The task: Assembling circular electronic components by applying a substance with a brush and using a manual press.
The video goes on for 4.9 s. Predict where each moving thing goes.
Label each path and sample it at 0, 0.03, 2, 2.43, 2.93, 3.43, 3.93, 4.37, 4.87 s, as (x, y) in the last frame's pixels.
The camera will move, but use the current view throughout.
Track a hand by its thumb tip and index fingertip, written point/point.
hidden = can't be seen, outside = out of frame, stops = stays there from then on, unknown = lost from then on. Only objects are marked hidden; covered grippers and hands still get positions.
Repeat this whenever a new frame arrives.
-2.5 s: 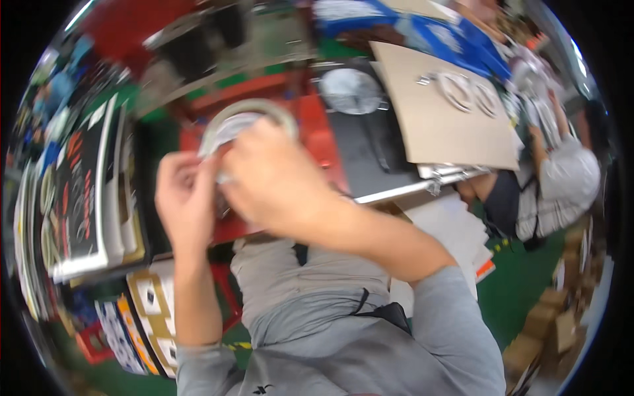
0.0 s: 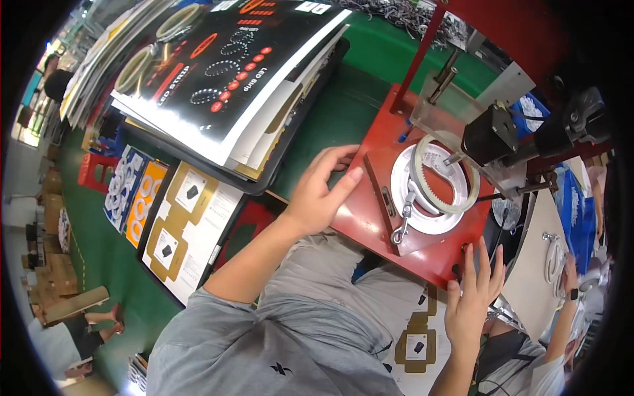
translucent toothed ring with strap and clip: (446, 173) (446, 173) (434, 173) (438, 172) (438, 169) (438, 172) (440, 181) (433, 185) (431, 184)
left hand: (358, 173)/(357, 149) (358, 173)/(357, 150) (387, 211)/(395, 205) (382, 211)/(387, 203) (395, 200)/(399, 190) (388, 208)/(399, 200) (382, 208)/(402, 197) (391, 188)/(393, 179) (406, 164)/(412, 152)
right hand: (453, 281)/(471, 248) (452, 282)/(470, 248) (444, 222)/(436, 204) (451, 218)/(442, 202) (446, 213)/(439, 193) (443, 216)/(443, 200) (435, 224)/(434, 207) (425, 222)/(424, 207) (424, 227)/(422, 207)

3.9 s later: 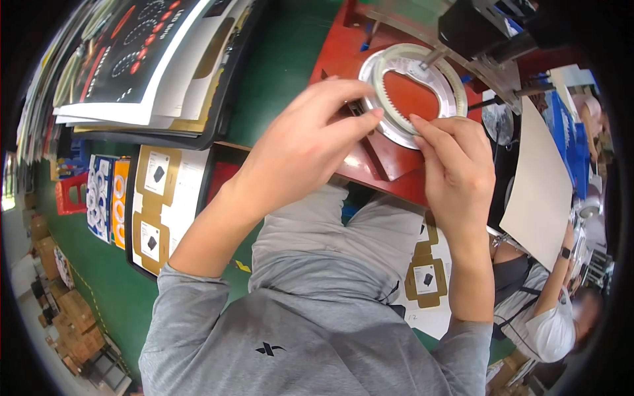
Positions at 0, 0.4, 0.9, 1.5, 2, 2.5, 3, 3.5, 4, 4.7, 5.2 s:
translucent toothed ring with strap and clip: (419, 91) (414, 98) (412, 98) (399, 97) (424, 98) (389, 88) (439, 203) (556, 204) hidden hidden hidden
white ring housing: (408, 96) (408, 96) (408, 96) (408, 96) (408, 96) (394, 90) (429, 193) (550, 199) hidden hidden hidden
printed cardboard sheet with white back: (166, 206) (166, 206) (166, 206) (166, 206) (166, 206) (166, 206) (166, 206) (166, 206) (166, 206) (156, 211) (147, 216)
left hand: (355, 131)/(376, 114) (359, 104)/(361, 94) (372, 76)/(377, 62) (373, 74)/(378, 65) (387, 71)/(376, 46) (357, 76)/(337, 68) (374, 244)/(388, 197) (392, 257)/(406, 243) (223, 177)/(218, 171) (200, 215)/(173, 191) (174, 223)/(166, 201)
right hand: (422, 141)/(418, 121) (410, 140)/(406, 121) (411, 146)/(403, 123) (417, 91)/(437, 63) unknown

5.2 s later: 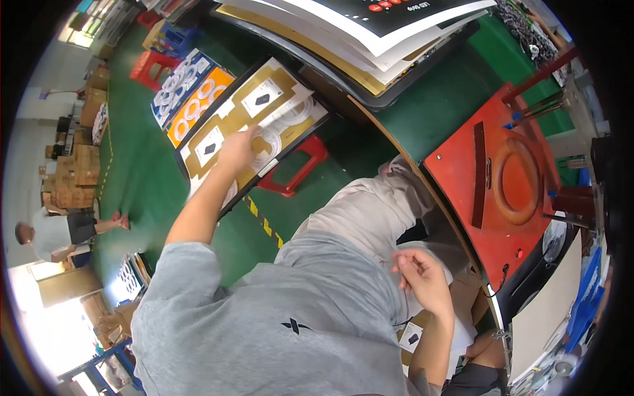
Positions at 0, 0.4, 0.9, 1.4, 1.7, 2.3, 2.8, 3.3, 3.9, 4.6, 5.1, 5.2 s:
white ring housing: hidden hidden hidden (271, 105) (335, 138) (513, 177) (518, 183) stops
translucent toothed ring with strap and clip: outside outside outside outside outside outside outside outside (431, 29) (501, 258) (492, 306) (491, 301)
printed cardboard sheet with white back: (243, 124) (292, 180) (426, 268) (397, 364) (420, 342) (475, 361) stops
left hand: (249, 149)/(256, 126) (189, 125)/(197, 115) (280, 115)/(278, 103) (273, 95)/(270, 94) (317, 123)/(325, 112) (492, 223)/(516, 217) outside outside outside (446, 232)/(476, 192) (469, 296)/(498, 283) (473, 296)/(494, 285)
right hand: (399, 260)/(393, 257) (354, 209)/(381, 159) (457, 394)/(473, 388) outside (394, 376)/(386, 380) (429, 282)/(427, 282) (405, 260)/(406, 259) (399, 264)/(400, 263) (414, 229)/(417, 217) (513, 294)/(486, 275) (485, 334)/(474, 325) (492, 325)/(473, 323)

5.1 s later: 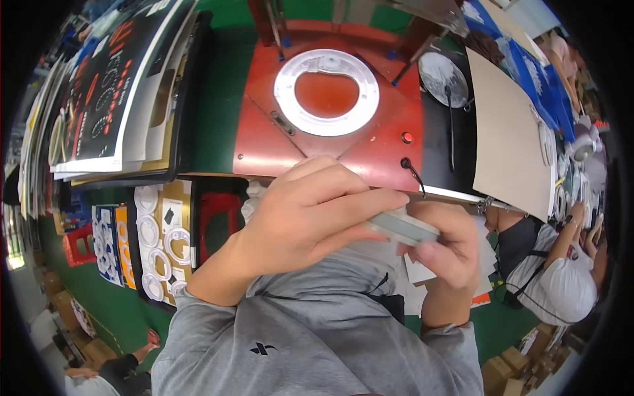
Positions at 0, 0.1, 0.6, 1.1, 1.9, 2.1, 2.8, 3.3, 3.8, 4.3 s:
translucent toothed ring with strap and clip: (394, 226) (390, 220) (385, 226) (380, 253) (396, 236) (400, 228) (397, 188) (371, 179) (369, 185) (358, 209)
black brush: (452, 131) (452, 131) (452, 131) (452, 131) (452, 131) (452, 131) (452, 131) (459, 106) (453, 95) (479, 108)
left hand: (366, 234)/(386, 195) (375, 228)/(391, 197) (353, 227)/(371, 209) (340, 242)/(347, 250) (376, 246)/(393, 224) (367, 240)/(386, 211) (343, 213)/(343, 181) (312, 193)/(317, 160) (310, 197)/(318, 164) (282, 182)/(291, 149)
right hand: (419, 253)/(411, 248) (422, 236)/(412, 244) (405, 237)/(410, 250) (394, 259)/(404, 270) (413, 239)/(422, 247) (440, 235)/(433, 245) (454, 137)/(435, 150) (458, 125)/(465, 127) (461, 112)/(464, 111) (488, 135)/(484, 127)

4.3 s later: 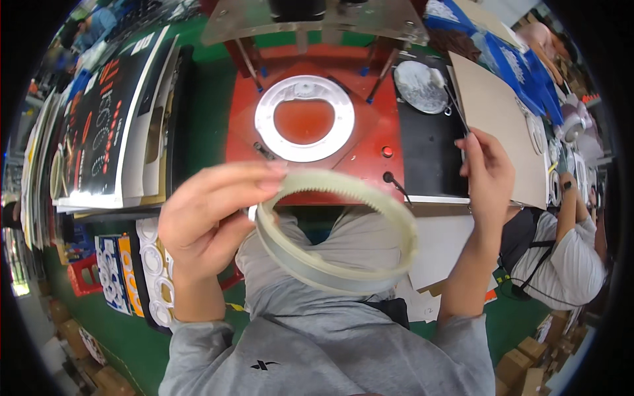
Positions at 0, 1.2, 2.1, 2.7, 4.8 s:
translucent toothed ring with strap and clip: (336, 232) (341, 236) (328, 256) (323, 115) (284, 105)
black brush: (458, 111) (437, 185) (436, 128) (430, 130) (430, 130)
left hand: (267, 212)/(271, 182) (268, 209)/(278, 186) (259, 215)/(257, 185) (286, 118)/(272, 108) (265, 134)/(266, 113)
right hand: (469, 137)/(465, 129) (498, 208)/(496, 178) (444, 147)/(448, 130) (299, 164)/(306, 136) (497, 52)/(489, 26)

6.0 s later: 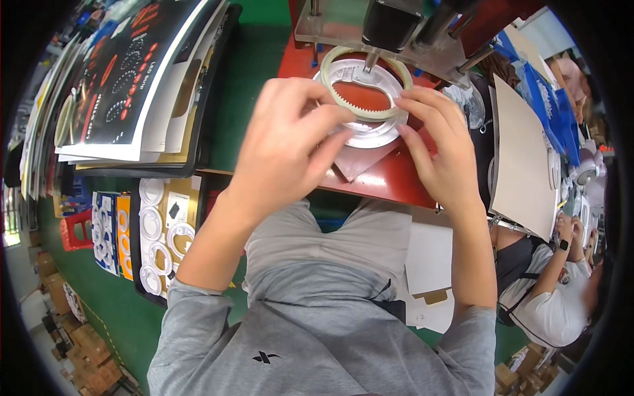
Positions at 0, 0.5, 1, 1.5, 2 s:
translucent toothed ring with strap and clip: (366, 81) (365, 86) (365, 87) (367, 88) (362, 98)
left hand: (337, 132)/(343, 116) (334, 139)/(339, 131) (324, 133)/(322, 125) (317, 149)/(327, 130) (316, 152)/(324, 128)
right hand: (407, 128)/(405, 105) (389, 127)/(382, 115) (377, 130)/(376, 113) (380, 133)/(378, 115) (362, 144)/(362, 127)

